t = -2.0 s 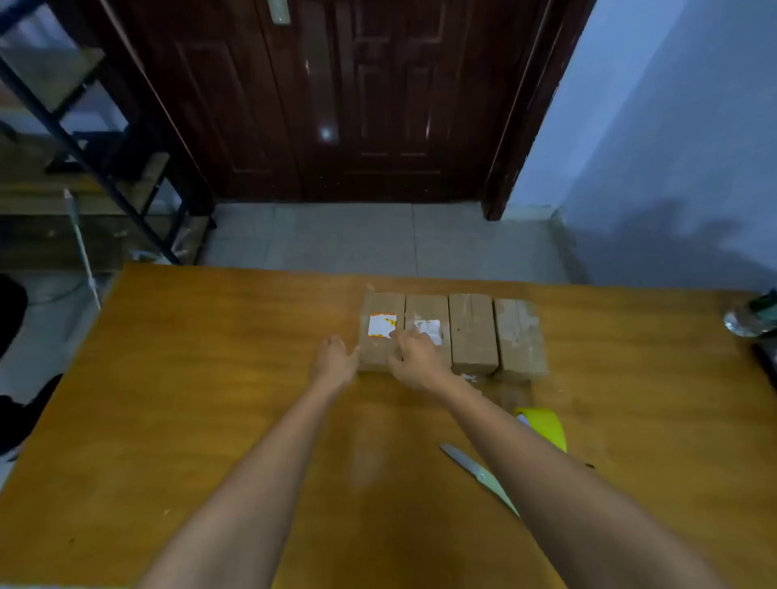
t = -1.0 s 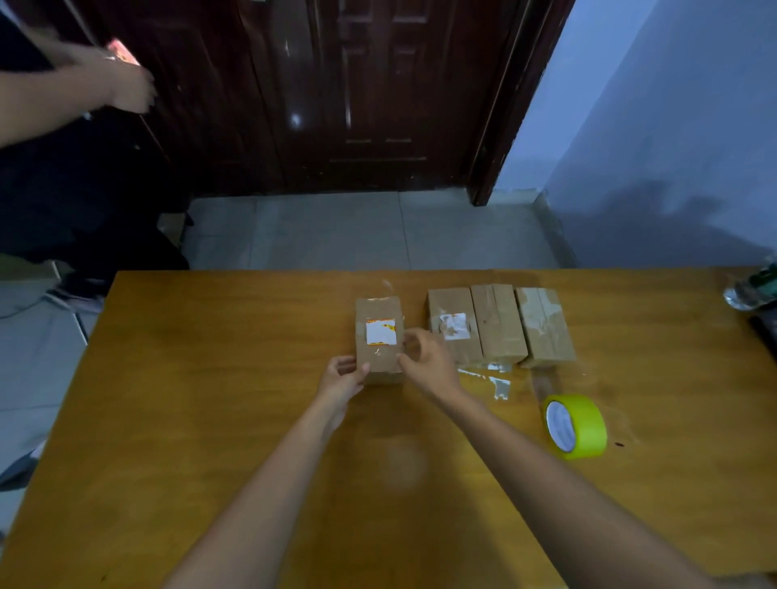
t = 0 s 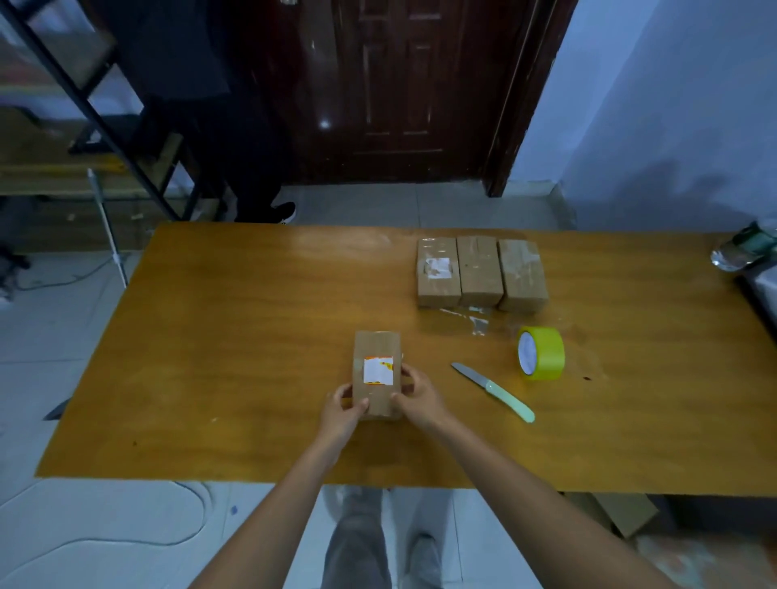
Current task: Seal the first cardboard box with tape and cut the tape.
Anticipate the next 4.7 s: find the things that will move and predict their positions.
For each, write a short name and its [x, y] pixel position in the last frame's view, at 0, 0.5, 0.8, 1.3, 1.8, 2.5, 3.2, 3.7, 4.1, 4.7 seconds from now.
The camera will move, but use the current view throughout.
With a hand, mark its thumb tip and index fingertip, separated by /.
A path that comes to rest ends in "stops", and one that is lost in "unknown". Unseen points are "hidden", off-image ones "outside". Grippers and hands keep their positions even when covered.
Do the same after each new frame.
yellow tape roll: [540, 353] [540, 353] [538, 353] [537, 365] [542, 333] [530, 386] [476, 393] [428, 378] [435, 371] [440, 422]
left hand: [366, 400]/[357, 387] [373, 395]/[344, 383] [368, 396]/[348, 382] [371, 396]/[352, 383] [372, 393]/[352, 382] [469, 353]/[488, 374] [377, 412]/[371, 400] [348, 379]/[340, 372] [340, 366]/[335, 361] [344, 418]/[335, 409]
right hand: [391, 395]/[395, 363] [482, 336]/[494, 323] [527, 341]/[563, 342] [535, 335]/[547, 349] [544, 311]/[540, 324] [555, 346]/[553, 369] [457, 368]/[472, 381] [406, 366]/[437, 376] [412, 363]/[433, 364] [420, 419]/[444, 422]

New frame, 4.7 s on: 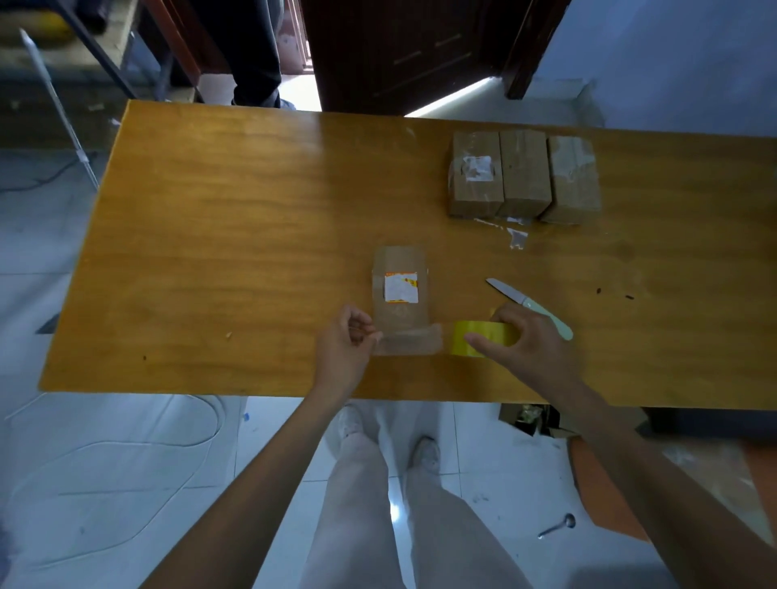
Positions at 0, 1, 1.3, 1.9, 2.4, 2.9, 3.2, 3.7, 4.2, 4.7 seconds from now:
cardboard box with white and orange label: [401, 291] [401, 291] [401, 291] [401, 291] [401, 291] [395, 288] [395, 288] [377, 288] [312, 293] [304, 295]
yellow tape roll: [481, 339] [467, 287] [468, 291] [460, 293] [453, 297] [455, 298] [456, 298] [442, 300] [455, 305] [451, 307]
left hand: [379, 333]/[369, 324] [364, 283]/[362, 270] [368, 285]/[365, 273] [367, 284]/[360, 279] [332, 290]/[338, 287] [431, 327]/[380, 281] [431, 326]/[379, 287] [404, 322]/[359, 277] [340, 324]/[293, 282] [317, 275]/[276, 260]
right hand: [468, 334]/[493, 338] [452, 279]/[478, 285] [454, 283]/[478, 283] [448, 284]/[470, 282] [442, 285]/[460, 284] [448, 287]/[463, 290] [448, 289]/[466, 298] [454, 318]/[455, 285] [487, 316]/[468, 287] [478, 315]/[463, 286]

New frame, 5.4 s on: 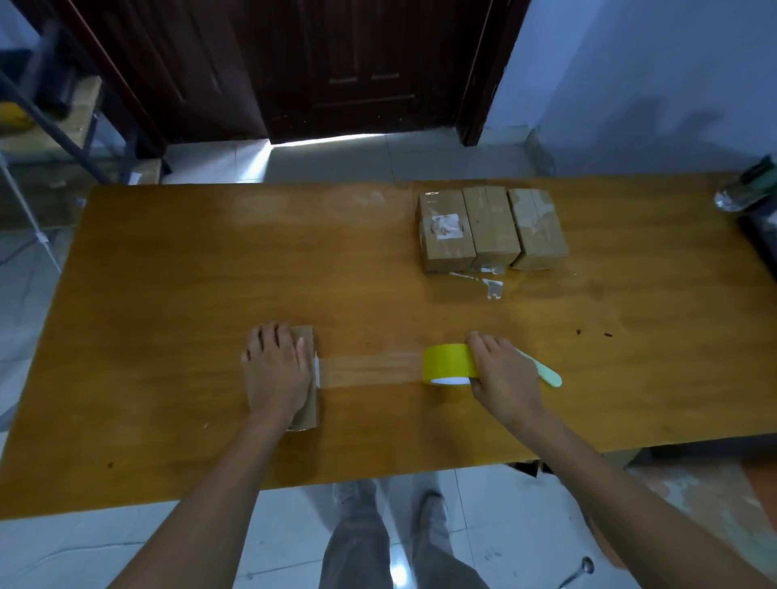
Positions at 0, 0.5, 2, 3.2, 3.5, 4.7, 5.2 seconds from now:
yellow tape roll: [450, 363] [473, 370] [448, 360] stops
knife with pale green handle: [539, 368] [539, 368] [568, 353] [317, 410] [317, 410] [322, 401] [323, 405]
left hand: [295, 343]/[280, 336] [296, 340]/[281, 334] [281, 342]/[263, 324] [289, 345]/[273, 340] stops
right hand: [481, 389]/[472, 358] [508, 380]/[491, 351] [543, 364]/[548, 369] [331, 417]/[343, 416] [325, 418]/[340, 405] [327, 427]/[345, 391] [321, 435]/[337, 410]

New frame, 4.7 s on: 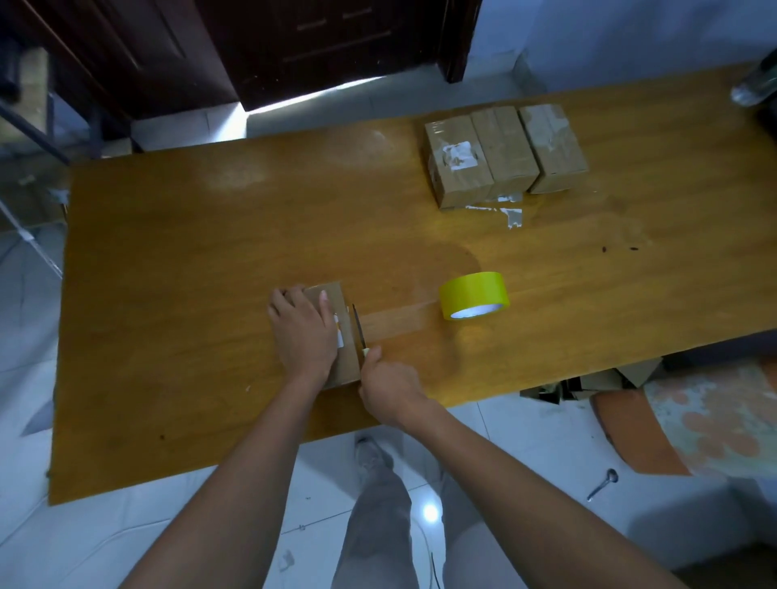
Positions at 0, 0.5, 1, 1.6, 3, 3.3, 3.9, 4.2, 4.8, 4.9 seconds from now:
cardboard box with white and orange label: [328, 334] [329, 333] [314, 343] [302, 344] [305, 343] [305, 344] [342, 299] [347, 291] [358, 271] [361, 272]
knife with pale green handle: [363, 346] [363, 351] [373, 363] [567, 288] [549, 298] stops
left hand: [320, 296]/[298, 295] [319, 294]/[296, 298] [303, 304]/[283, 306] [325, 328]/[259, 322] [310, 357]/[278, 332] [311, 355]/[293, 342] [317, 286]/[317, 301] [309, 280]/[314, 293] [332, 252]/[334, 256] [346, 250]/[339, 255]
right hand: [367, 374]/[378, 338] [363, 382]/[373, 358] [370, 377]/[380, 366] [555, 307]/[571, 301] [324, 368]/[342, 328] [321, 369]/[334, 335] [365, 278]/[380, 302] [384, 250]/[383, 281] [340, 258]/[360, 251] [344, 260]/[368, 257]

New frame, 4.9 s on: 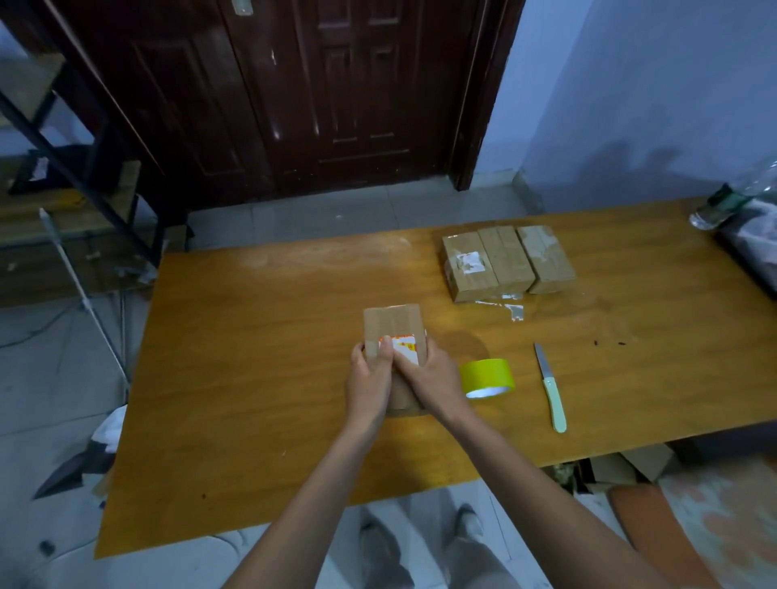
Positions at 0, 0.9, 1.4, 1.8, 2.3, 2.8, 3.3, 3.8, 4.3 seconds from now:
cardboard box with white and orange label: [396, 356] [444, 337] [395, 341] [337, 357] [389, 337] [397, 333] stops
yellow tape roll: [486, 378] [486, 378] [486, 378] [472, 384] [469, 392] [460, 395] [464, 381] [489, 323] [491, 311]
left hand: [384, 337]/[375, 340] [431, 324]/[427, 324] [375, 325]/[371, 333] [329, 344]/[321, 349] [384, 328]/[371, 337] [421, 412]/[444, 387] [411, 404]/[418, 398] [395, 366]/[397, 357] [372, 358]/[382, 345]
right hand: [385, 346]/[400, 343] [453, 319]/[449, 320] [473, 322]/[472, 326] [461, 378]/[470, 363] [461, 386]/[485, 392] [456, 389]/[476, 386] [468, 367]/[493, 368] [499, 305]/[512, 316] [494, 292]/[511, 308]

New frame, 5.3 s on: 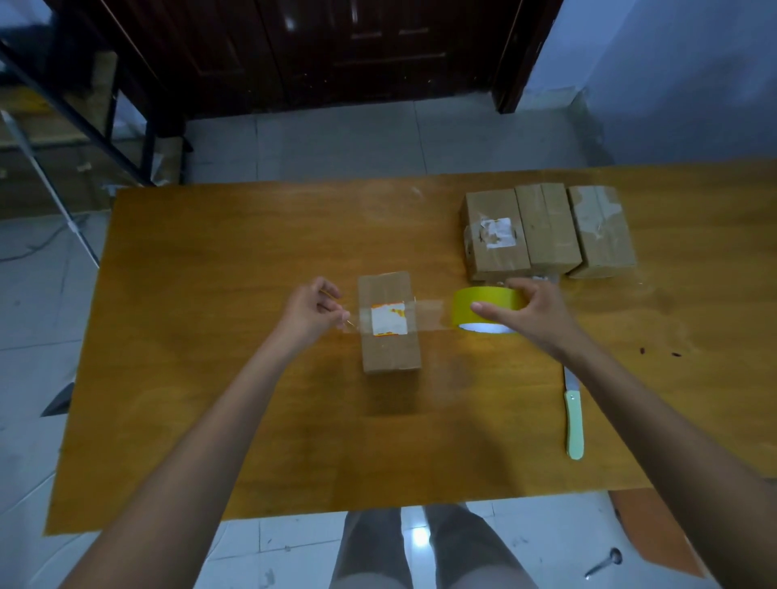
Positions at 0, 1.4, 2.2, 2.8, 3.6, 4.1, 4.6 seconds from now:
cardboard box with white and orange label: [388, 322] [402, 318] [389, 307] [322, 270] [339, 269] [371, 274] [394, 277]
yellow tape roll: [486, 310] [470, 321] [481, 314] [541, 269] [488, 308] [470, 303] [492, 314]
left hand: [342, 318]/[337, 301] [403, 338]/[368, 313] [419, 338]/[359, 312] [345, 312]/[290, 269] [293, 322]/[352, 247] unknown
right hand: [474, 308]/[501, 273] [456, 317]/[483, 293] [475, 334]/[500, 304] [562, 274]/[558, 241] [504, 302]/[496, 264] [478, 286]/[472, 253] [471, 290]/[481, 262]

